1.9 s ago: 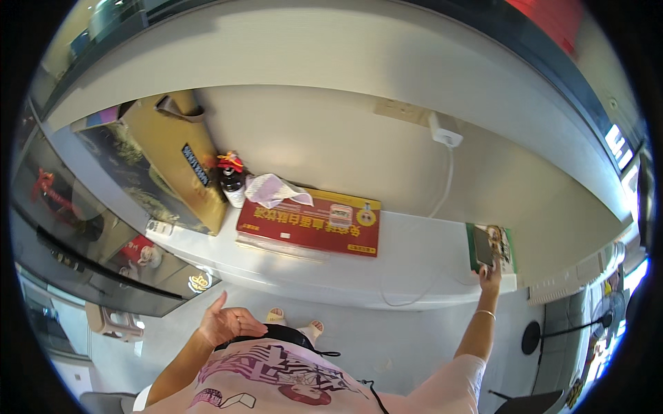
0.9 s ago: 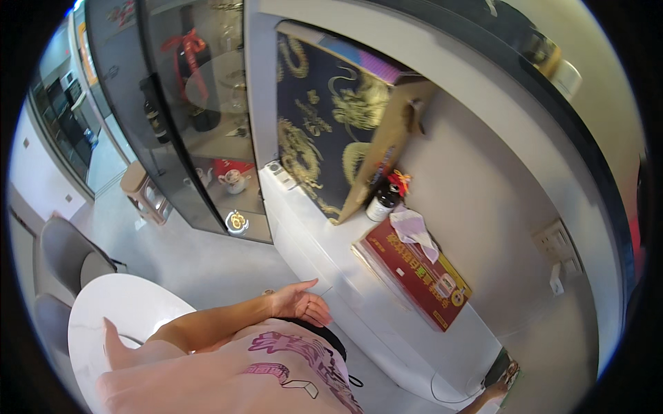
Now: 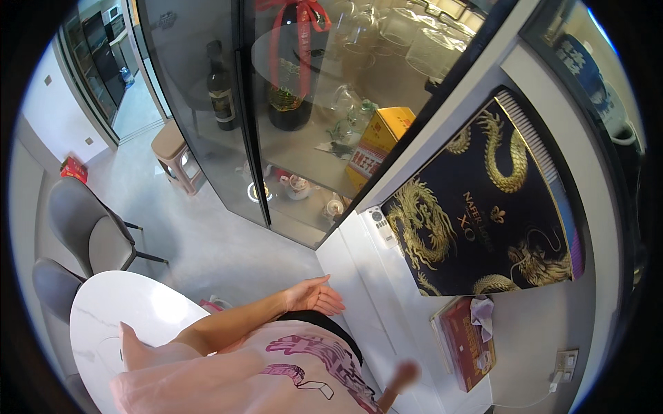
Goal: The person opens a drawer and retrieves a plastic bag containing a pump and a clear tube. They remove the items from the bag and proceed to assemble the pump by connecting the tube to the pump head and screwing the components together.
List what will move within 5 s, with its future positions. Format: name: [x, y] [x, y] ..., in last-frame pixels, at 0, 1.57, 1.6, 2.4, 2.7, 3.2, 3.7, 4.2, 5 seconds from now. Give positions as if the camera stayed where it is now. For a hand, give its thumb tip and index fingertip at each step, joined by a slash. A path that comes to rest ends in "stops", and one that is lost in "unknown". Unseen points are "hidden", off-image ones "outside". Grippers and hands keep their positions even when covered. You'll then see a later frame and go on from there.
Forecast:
white wet wipe: hidden [244, 392] [244, 392] [244, 392] [244, 392] [227, 392] [236, 376] [233, 377] [220, 368]
left hand: [331, 274]/[345, 299] [285, 263]/[275, 264] [285, 260]/[275, 262] [314, 235]/[306, 233] [320, 246]/[313, 243] [302, 281]/[295, 276] [295, 280]/[288, 273] [311, 300]/[305, 294] [322, 338]/[320, 328]
right hand: [410, 357]/[413, 355] [295, 356]/[293, 358] [289, 356]/[288, 358] [226, 318]/[225, 318] [209, 345]/[209, 348] [217, 369]/[217, 376] [217, 352]/[212, 358] [221, 352]/[214, 358] [210, 341]/[204, 341]

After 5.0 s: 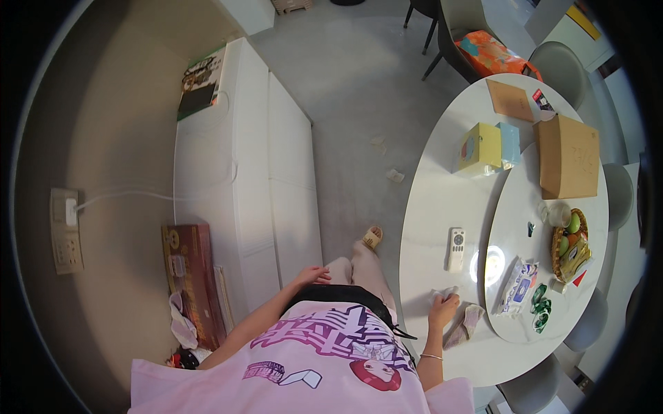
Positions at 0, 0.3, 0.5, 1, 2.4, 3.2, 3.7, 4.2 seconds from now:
white wet wipe: [445, 295] [459, 292] [460, 289] [459, 286] [459, 286] [459, 286] [459, 286] [448, 246]
left hand: [332, 265]/[332, 270] [346, 232]/[343, 238] [359, 216]/[355, 223] [357, 172]/[354, 180] [334, 140]/[331, 149] [333, 165]/[329, 170] [414, 258]/[424, 253] [442, 228]/[445, 225]
right hand: [444, 296]/[452, 296] [465, 298]/[469, 300] [466, 296]/[473, 298] [400, 252]/[429, 257] [376, 227]/[411, 239] [352, 261]/[354, 261] [324, 342]/[323, 342] [325, 356]/[325, 354]

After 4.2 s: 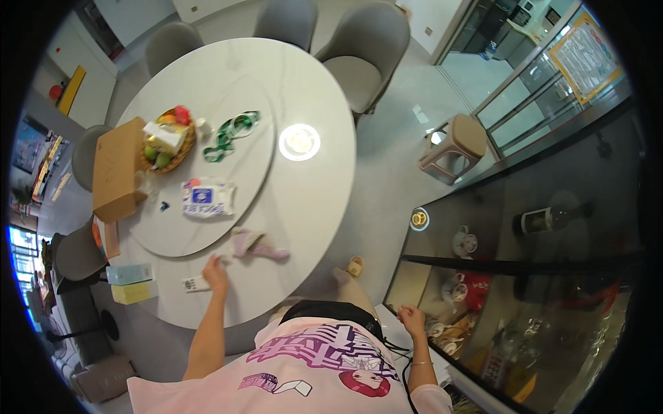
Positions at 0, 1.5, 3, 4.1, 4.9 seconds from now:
white wet wipe: [222, 259] hidden [396, 253] [379, 232] [395, 239]
left hand: [221, 256]/[220, 252] [304, 331]/[311, 340] [382, 262]/[387, 266] [372, 241]/[373, 235] [389, 250]/[389, 243]
right hand: [403, 308]/[404, 306] [459, 184]/[451, 200] [372, 123]/[370, 124] [327, 143]/[316, 137] [327, 151]/[317, 142]

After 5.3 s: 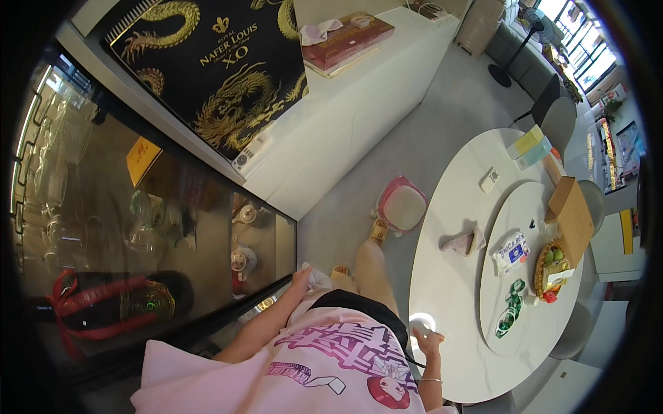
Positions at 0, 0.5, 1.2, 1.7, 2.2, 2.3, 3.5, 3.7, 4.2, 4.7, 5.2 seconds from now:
white wet wipe: [317, 279] [290, 261] [297, 194] [316, 219] [350, 261] [339, 273] [303, 247] [295, 255] [292, 244] [297, 221] [301, 231]
beige plastic stool: [282, 391] [282, 391] [282, 391] [282, 391] [279, 397] [283, 399] [373, 371] [378, 353] [385, 320] [387, 301] [384, 280]
left hand: [311, 265]/[315, 269] [287, 245]/[293, 250] [307, 187]/[304, 193] [332, 192]/[325, 191] [366, 265]/[358, 256] [357, 276]/[349, 269] [307, 230]/[307, 236] [296, 235]/[296, 240] [296, 226]/[295, 233] [307, 210]/[306, 216] [311, 222]/[303, 230]
right hand: [415, 330]/[423, 329] [395, 334]/[414, 331] [316, 368]/[312, 369] [268, 373]/[268, 357] [258, 388]/[258, 372] [261, 393]/[261, 379] [388, 349]/[390, 347] [393, 335]/[395, 332] [380, 301]/[381, 302] [367, 287]/[366, 292] [358, 299]/[353, 305]

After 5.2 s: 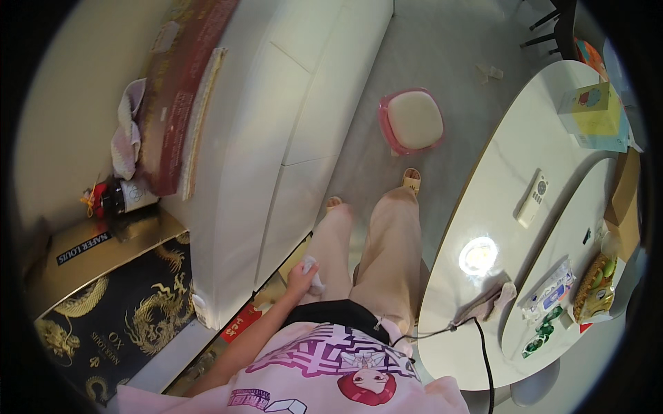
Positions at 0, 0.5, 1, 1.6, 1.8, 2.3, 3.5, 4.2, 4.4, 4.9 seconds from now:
white wet wipe: [313, 275] [312, 271] [342, 262] [358, 266] [366, 256] [367, 226] [305, 279] [285, 331] [279, 351] [283, 317]
beige plastic stool: [420, 282] [406, 283] [354, 253] [364, 257] [369, 246] hidden hidden hidden hidden hidden
white cabinet drawer: [285, 155] [285, 155] [285, 155] [285, 155] [285, 155] [285, 155] [285, 155] [291, 135] [296, 146] [290, 194]
left hand: [318, 263]/[315, 269] [322, 263]/[313, 264] [352, 257]/[344, 260] [367, 260]/[359, 268] [374, 251]/[369, 260] [362, 215]/[372, 214] [293, 278]/[302, 268] [274, 334]/[280, 323] [273, 344]/[271, 347] [279, 305]/[263, 324]
right hand: [395, 312]/[393, 312] [386, 315]/[383, 317] [391, 316]/[386, 321] [412, 306]/[406, 313] [422, 294]/[416, 301] [424, 209]/[433, 203] [304, 108]/[320, 101] [303, 119]/[290, 128] [332, 128]/[321, 137] [348, 132]/[336, 140]

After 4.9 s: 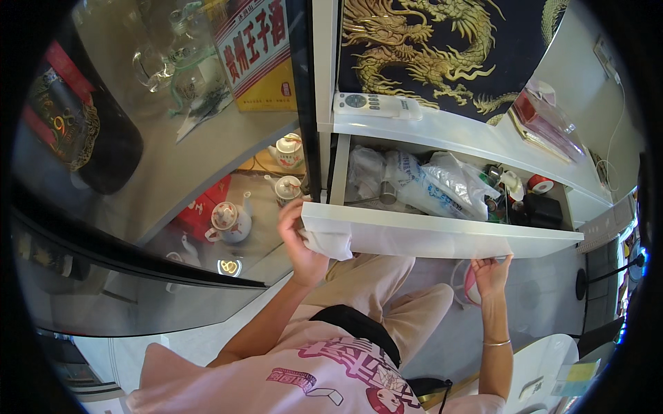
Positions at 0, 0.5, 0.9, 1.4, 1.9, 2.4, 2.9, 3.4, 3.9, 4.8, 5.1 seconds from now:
white wet wipe: [328, 242] [316, 239] [319, 275] [320, 216] [346, 249] [338, 264] [546, 255] [460, 279] [576, 257] hidden hidden
white cabinet drawer: [440, 217] [454, 223] [449, 243] [466, 243] stops
left hand: [348, 231]/[304, 211] [347, 233]/[294, 180] [334, 264]/[309, 241] [334, 210]/[341, 190] [374, 265]/[377, 206] [328, 295]/[323, 225] [388, 246]/[382, 216] [370, 242]/[363, 221] [370, 242]/[364, 222] [379, 253]/[381, 235] [383, 253]/[383, 234]
right hand: [517, 247]/[490, 242] [513, 254]/[487, 244] [507, 265]/[480, 259] [544, 282]/[543, 278] [354, 283]/[366, 267] [352, 285]/[353, 262] [559, 258]/[560, 257] [469, 291]/[479, 284] [583, 261]/[583, 265] [563, 242]/[564, 215] [548, 253]/[541, 220]

